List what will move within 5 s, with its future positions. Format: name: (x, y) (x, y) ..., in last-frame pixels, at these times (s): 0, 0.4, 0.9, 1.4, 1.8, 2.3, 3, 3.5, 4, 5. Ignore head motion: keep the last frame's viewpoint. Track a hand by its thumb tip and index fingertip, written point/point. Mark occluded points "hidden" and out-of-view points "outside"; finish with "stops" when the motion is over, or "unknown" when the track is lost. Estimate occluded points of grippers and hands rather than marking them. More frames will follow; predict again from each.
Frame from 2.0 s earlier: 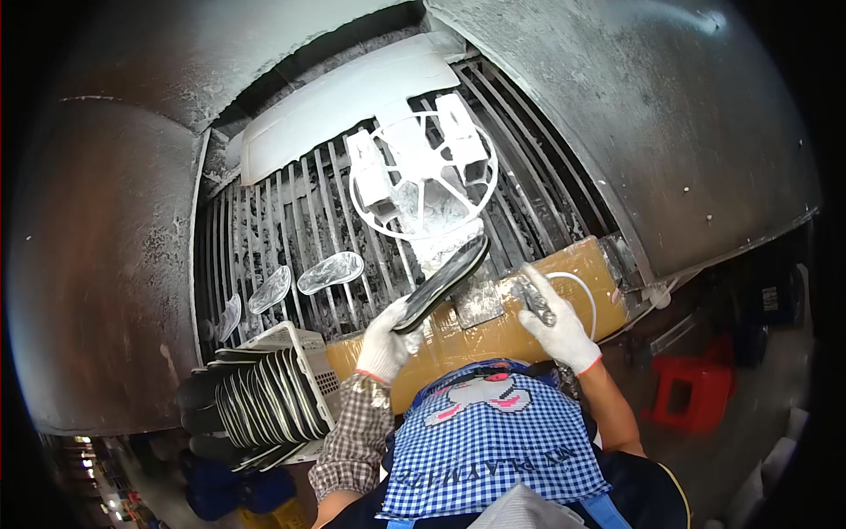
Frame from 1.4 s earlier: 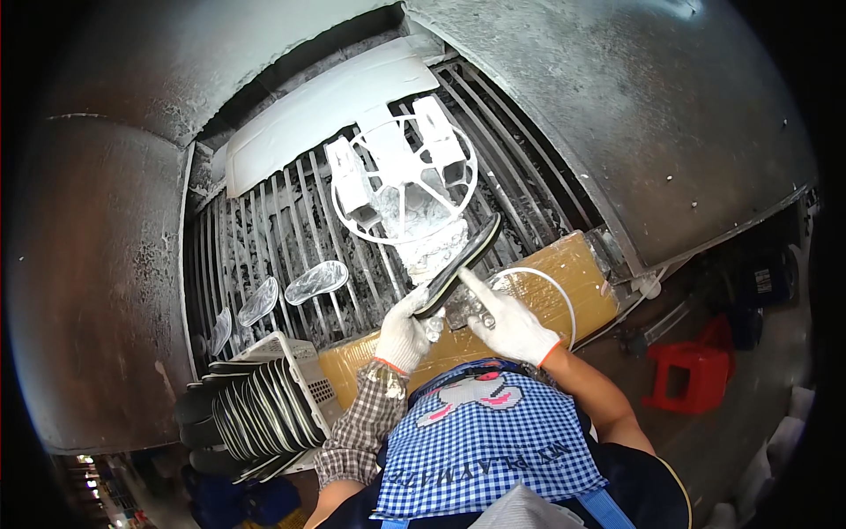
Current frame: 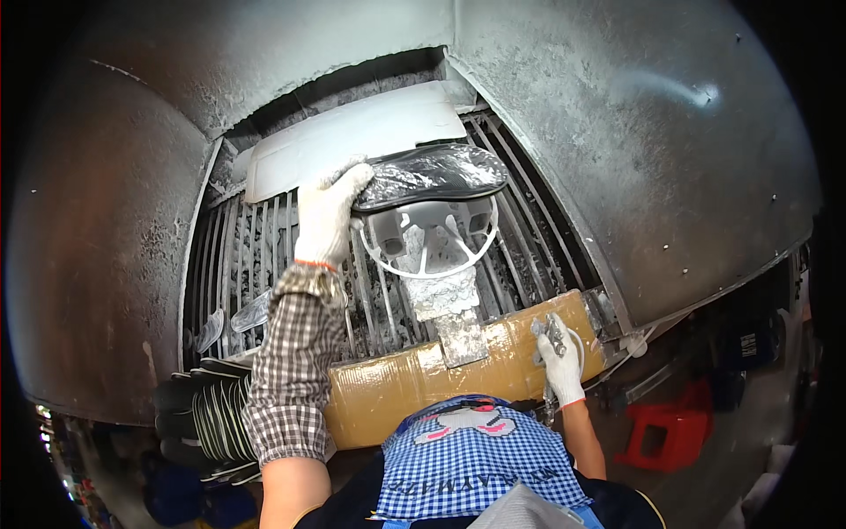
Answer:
metal spray gun: (551, 337) (548, 337) (547, 336) (546, 337) (551, 314) (486, 282) (499, 238) (515, 237) (524, 226) (567, 234)
left hand: (364, 171)/(363, 163) (374, 157)/(375, 150) (377, 166)/(373, 164) (365, 177)/(362, 176) (381, 270)/(380, 258) (420, 273)/(430, 257) (431, 276)/(437, 263) (431, 276)/(439, 262) (420, 278)/(432, 265) (366, 276)/(377, 269)
right hand: (541, 337)/(552, 315) (537, 342)/(548, 319) (537, 340)/(547, 318) (535, 339)/(546, 316) (543, 319)/(548, 294) (473, 297)/(462, 246) (492, 252)/(490, 222) (508, 252)/(509, 219) (523, 231)/(523, 201) (567, 239)/(566, 207)

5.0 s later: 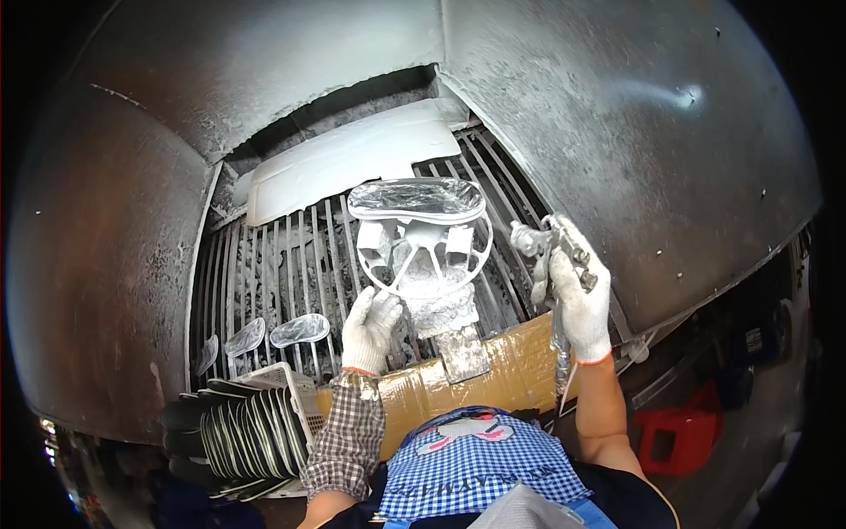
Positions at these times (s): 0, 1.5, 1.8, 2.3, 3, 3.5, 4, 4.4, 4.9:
metal spray gun: (555, 247) (513, 271) (509, 254) (512, 238) (556, 227) (493, 256) (536, 246) (556, 258) (562, 269)
left hand: (365, 297)/(375, 290) (343, 284)/(351, 276) (334, 271)/(342, 264) (327, 248)/(334, 245) (352, 277)/(366, 285) (399, 290)/(421, 280) (384, 293)/(402, 287) (361, 291)/(388, 286) (367, 293)/(393, 287)
right hand: (554, 252)/(552, 220) (515, 281)/(507, 245) (510, 263)/(504, 232) (509, 245)/(505, 216) (556, 228)/(558, 203) (488, 270)/(486, 236) (535, 253)/(537, 222) (558, 267)/(558, 233) (564, 284)/(561, 248)

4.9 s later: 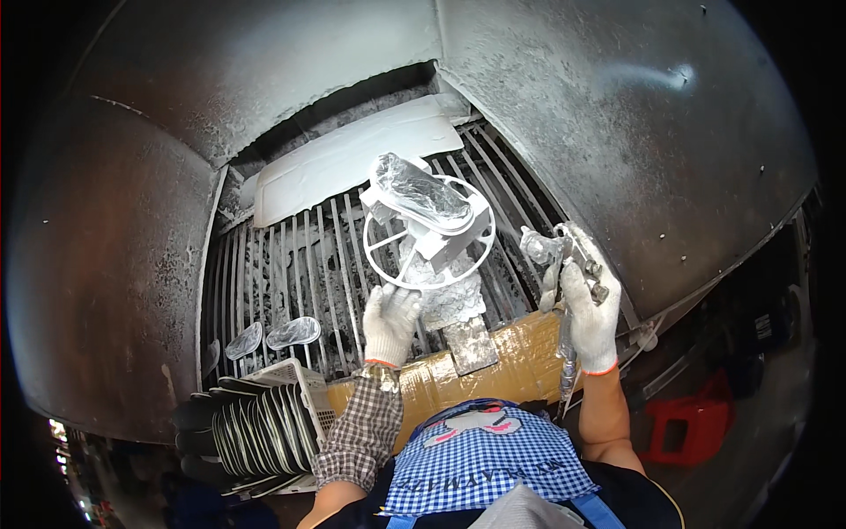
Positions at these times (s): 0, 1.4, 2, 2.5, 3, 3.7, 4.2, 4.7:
black shoe sole with plastic film: (422, 193) (422, 193) (422, 193) (422, 193) (415, 192) (333, 316) (353, 318) (316, 307)
metal spray gun: (562, 253) (537, 240) (501, 249) (550, 310) (553, 336) (539, 338) stops
left hand: (373, 287)/(398, 280) (386, 293)/(409, 282) (382, 293)/(400, 287) (432, 227)/(439, 220) (454, 201)/(430, 186) (334, 316)/(333, 304) (354, 317)/(356, 307) (389, 331)/(392, 328)
right hand: (564, 267)/(560, 232) (536, 249)/(538, 216) (498, 263)/(498, 226) (550, 316)/(549, 289) (544, 348)/(551, 318) (530, 349)/(532, 338) (529, 351)/(530, 342) (528, 350)/(530, 334)

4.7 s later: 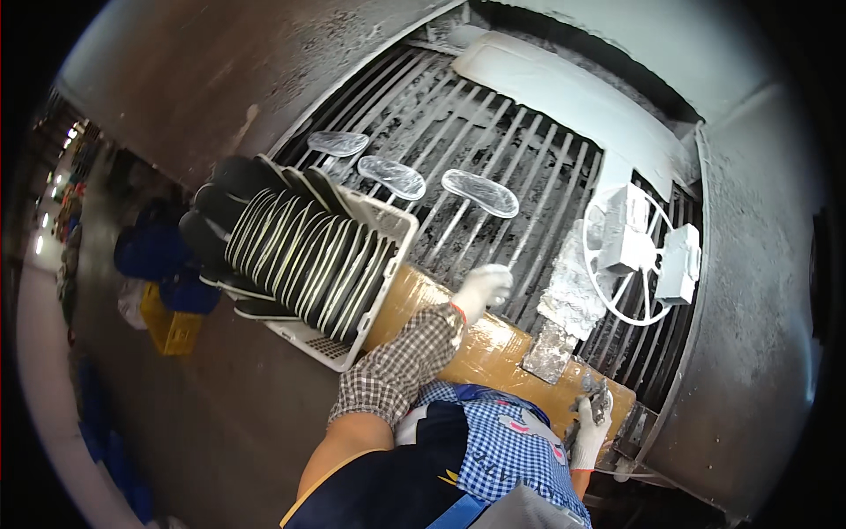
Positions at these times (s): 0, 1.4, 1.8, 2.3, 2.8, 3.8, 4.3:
metal spray gun: (595, 399) (563, 370) (560, 380) (566, 375) (581, 394) (575, 387) (568, 383)
pair of black film-covered soles: (267, 309) (270, 310) (264, 304) (268, 302) (397, 306) (435, 319) (439, 335)
left hand: (509, 276)/(509, 273) (253, 270)/(217, 264) (245, 283)/(236, 274) (240, 311)/(219, 277) (412, 320)/(405, 297) (458, 357)/(445, 327) (226, 268)/(189, 274)
right hand: (582, 401)/(592, 390) (558, 380)/(566, 366) (549, 388)/(556, 378) (555, 384)/(562, 368) (570, 399)/(576, 384) (566, 393)/(572, 378) (559, 389)/(566, 373)

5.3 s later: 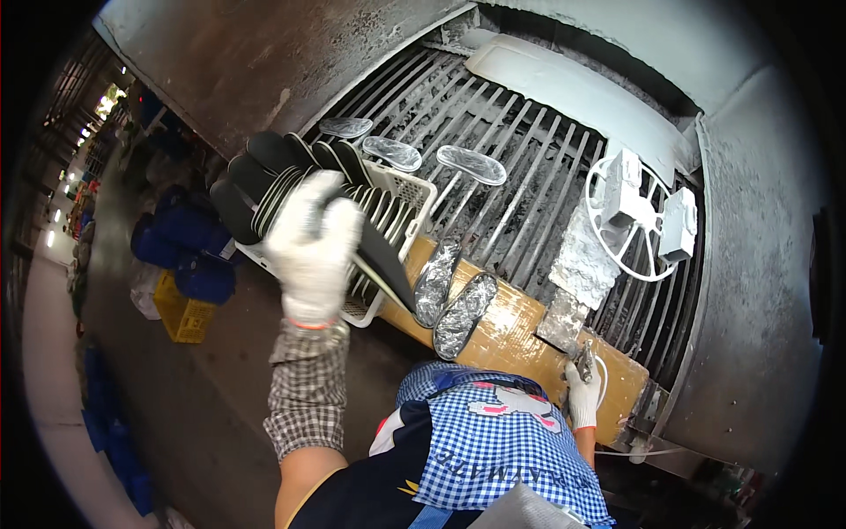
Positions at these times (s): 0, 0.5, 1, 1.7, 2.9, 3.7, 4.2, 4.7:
metal spray gun: (583, 360) (590, 378) (594, 376) (602, 380) (585, 380) (586, 398) (590, 382) (593, 378)
pair of black film-covered soles: (364, 254) (444, 281) (448, 287) stops
pair of black film-covered soles: (340, 160) (340, 160) (340, 160) (342, 161) (331, 124) (483, 321) stops
left hand: (346, 204)/(337, 175) (466, 280)/(456, 260) (490, 321)/(496, 299) (366, 142)/(330, 128) (302, 112)/(312, 90) (485, 292)/(501, 286) (419, 179)/(415, 163) (308, 140)/(291, 129)
right hand: (570, 365)/(577, 351) (580, 382)/(588, 366) (585, 379)/(591, 366) (591, 383)/(600, 368) (574, 385)/(581, 370) (575, 403)/(588, 388) (579, 387)/(591, 371) (582, 380)/(591, 366)

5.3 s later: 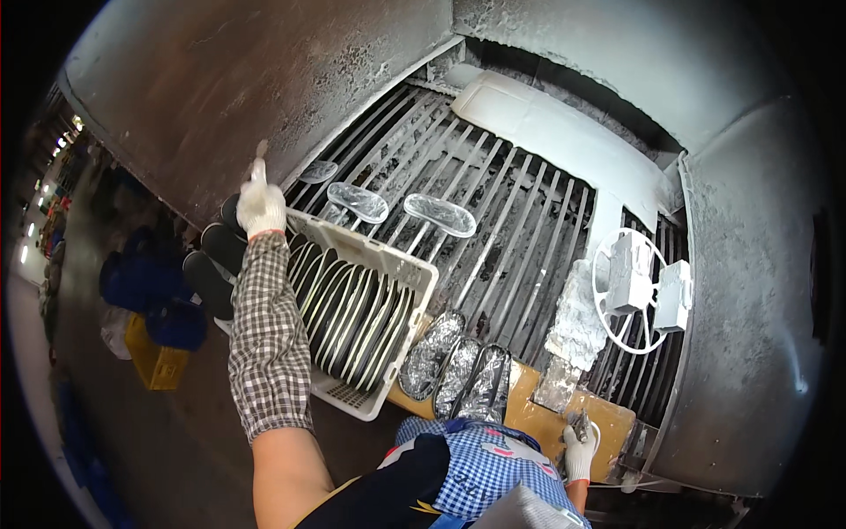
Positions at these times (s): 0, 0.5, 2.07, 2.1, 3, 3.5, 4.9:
pair of black film-covered soles: (246, 216) (416, 262) (444, 365) (444, 365) (444, 365) (444, 365) hidden
pair of black film-covered soles: (215, 264) (215, 264) (228, 247) (229, 247) (322, 309) (438, 359) (440, 353)
left hand: (266, 186)/(259, 163) (387, 190)/(370, 148) (227, 241)/(212, 243) (227, 241)/(214, 245) (301, 300)/(287, 312) (444, 348)/(429, 343) (449, 363)/(426, 327)

